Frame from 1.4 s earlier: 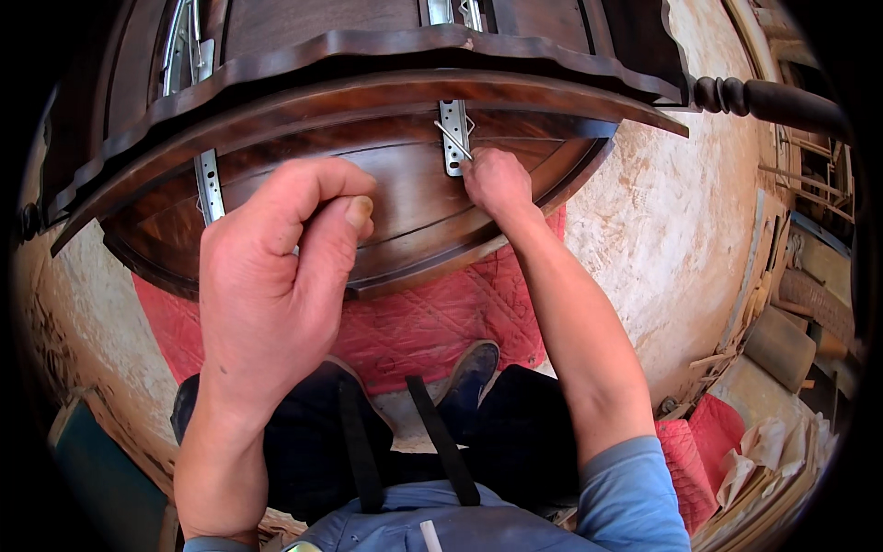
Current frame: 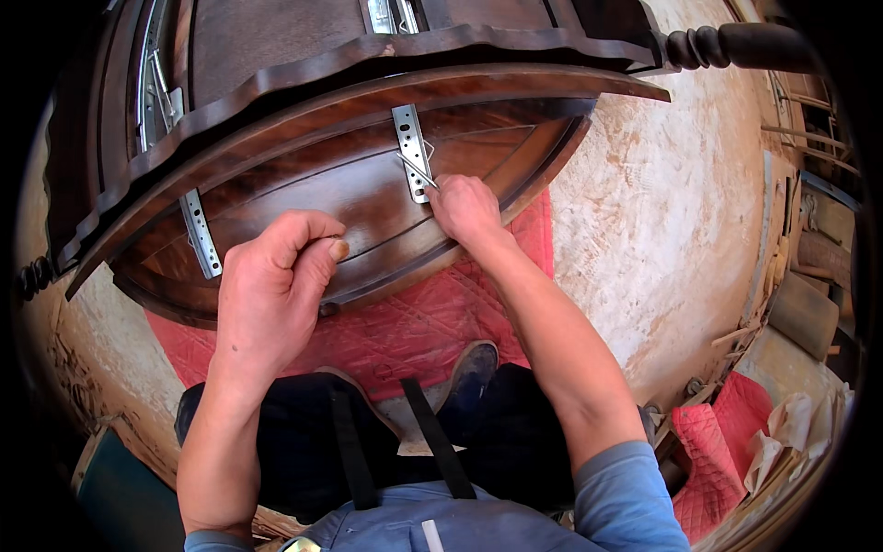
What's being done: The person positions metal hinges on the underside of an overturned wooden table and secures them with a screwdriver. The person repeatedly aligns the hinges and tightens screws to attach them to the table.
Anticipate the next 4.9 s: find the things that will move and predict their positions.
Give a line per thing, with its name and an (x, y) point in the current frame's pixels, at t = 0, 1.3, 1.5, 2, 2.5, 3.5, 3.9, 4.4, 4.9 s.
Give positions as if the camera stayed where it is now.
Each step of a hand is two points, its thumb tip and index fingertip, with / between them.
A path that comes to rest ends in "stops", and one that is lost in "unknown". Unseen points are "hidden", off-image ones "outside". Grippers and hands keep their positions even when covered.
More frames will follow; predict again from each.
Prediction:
screwdriver with black and red handle: (435, 185) (438, 191) (437, 192) (440, 190) (443, 192) (459, 194) (455, 194) (459, 195) (481, 196)
small metal screw: hidden (339, 242) (345, 243) (353, 229) (388, 200) hidden hidden hidden hidden
left hand: (330, 246)/(330, 238) (329, 251)/(327, 239) (334, 252)/(334, 242) (338, 237)/(342, 226) (384, 202)/(387, 199) (419, 188)/(424, 183) (415, 181)/(417, 182) (424, 180)/(420, 192) (440, 196)/(442, 206)
right hand: (431, 191)/(440, 197) (436, 197)/(444, 202) (434, 197)/(444, 203) (435, 194)/(441, 197) (436, 195)/(448, 200) (446, 198)/(458, 201) (445, 198)/(456, 199) (446, 197)/(457, 201) (457, 196)/(469, 201)

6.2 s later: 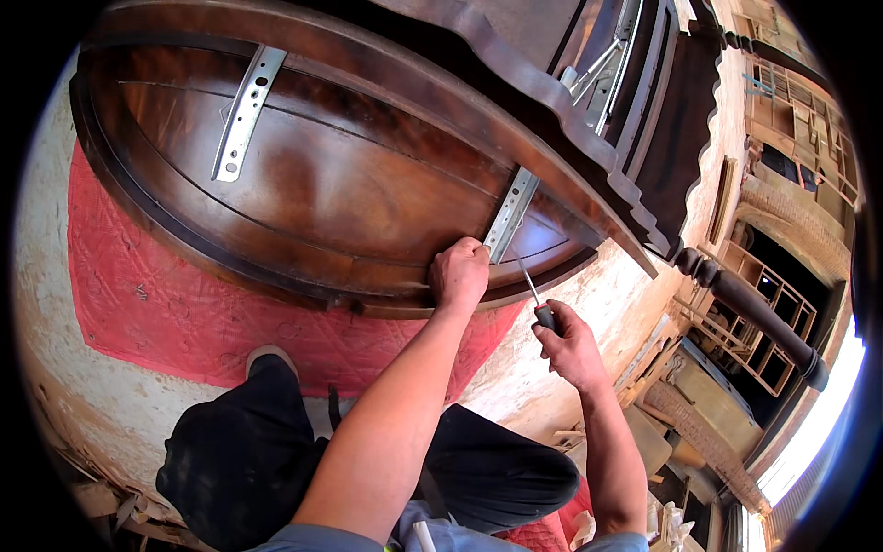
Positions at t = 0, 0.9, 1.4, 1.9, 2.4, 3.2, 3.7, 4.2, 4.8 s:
screwdriver with black and red handle: (539, 306) (537, 288) (536, 285) (541, 275) (545, 269) (544, 263) stops
left hand: (481, 247)/(481, 252) (478, 244)/(475, 252) (479, 245)/(476, 253) (481, 246)/(475, 253) (479, 246)/(472, 255) (516, 234)/(523, 239) (518, 233)/(525, 239) (513, 235)/(519, 236) (511, 233)/(517, 235)
right hand: (537, 330)/(542, 306) (543, 320)/(553, 292) (542, 315)/(551, 288) (555, 305)/(556, 279) (566, 293)/(558, 270) (557, 273)/(552, 285) (568, 283)/(561, 269) (565, 281)/(564, 274) (567, 269)/(556, 270)

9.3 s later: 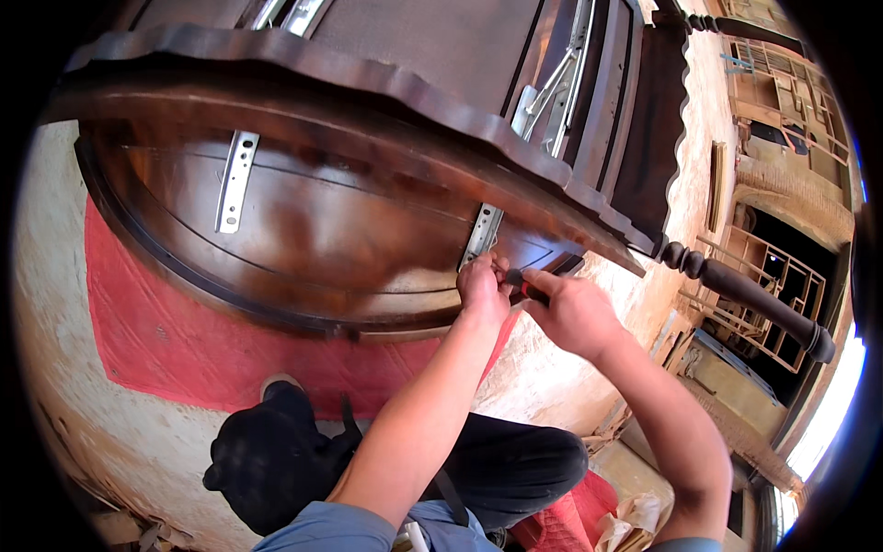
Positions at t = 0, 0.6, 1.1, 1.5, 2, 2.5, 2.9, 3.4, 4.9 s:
right hand: (538, 294)/(529, 273) (525, 289)/(522, 286) (522, 295)/(516, 277) (532, 289)/(521, 265) (518, 273)/(515, 272) (519, 300)/(518, 284) (521, 291)/(518, 277) (514, 300)/(505, 277) (520, 300)/(511, 284)

